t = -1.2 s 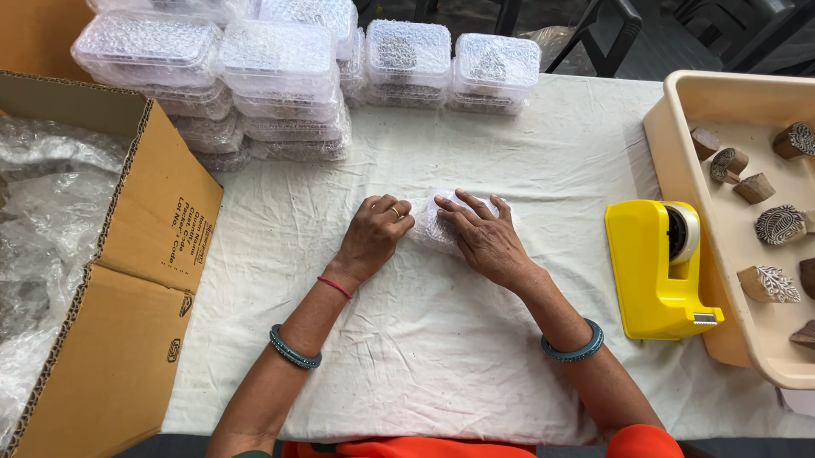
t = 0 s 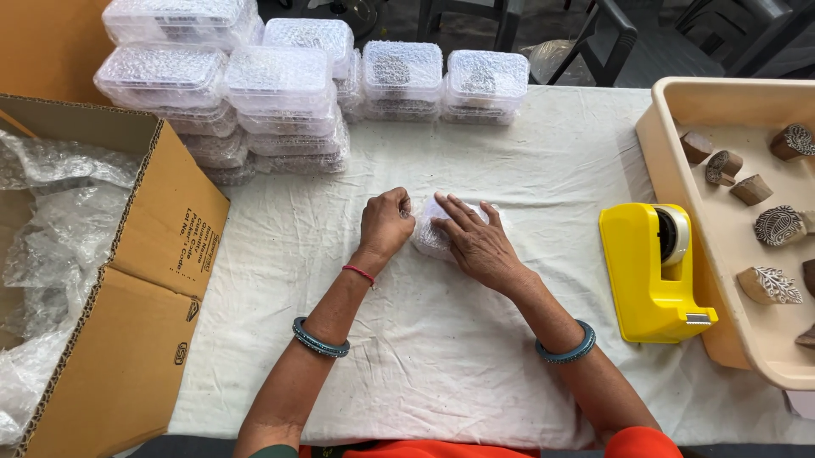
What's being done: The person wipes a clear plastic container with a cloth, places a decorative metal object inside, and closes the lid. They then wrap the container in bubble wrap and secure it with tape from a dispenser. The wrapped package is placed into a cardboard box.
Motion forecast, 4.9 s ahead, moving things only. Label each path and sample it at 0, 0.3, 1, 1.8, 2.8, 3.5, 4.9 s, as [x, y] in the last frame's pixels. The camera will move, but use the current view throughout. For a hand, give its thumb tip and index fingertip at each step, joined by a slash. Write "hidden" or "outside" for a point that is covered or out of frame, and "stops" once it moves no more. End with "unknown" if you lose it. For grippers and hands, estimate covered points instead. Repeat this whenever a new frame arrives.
left hand: [406, 215]/[404, 211] [402, 220]/[418, 214] [396, 212]/[404, 193] [422, 204]/[417, 185] [414, 211]/[422, 205] [422, 211]/[425, 207] [430, 215]/[432, 208]
right hand: [449, 240]/[435, 224] [452, 240]/[436, 222] [446, 244]/[425, 217] [446, 245]/[430, 204] [448, 241]/[435, 218] [446, 242]/[433, 220] [441, 223]/[442, 204]

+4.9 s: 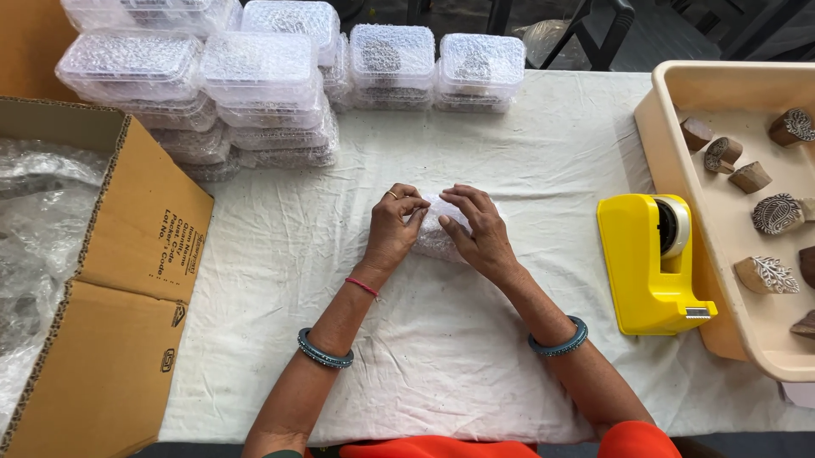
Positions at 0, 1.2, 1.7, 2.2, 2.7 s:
left hand: [427, 211]/[429, 204] [430, 208]/[425, 200] [425, 223]/[432, 212] [432, 228]/[434, 212] [439, 240]/[432, 213]
right hand: [439, 219]/[440, 199] [438, 216]/[446, 208] [451, 212]/[446, 204] [459, 242]/[467, 233] [454, 227]/[461, 219]

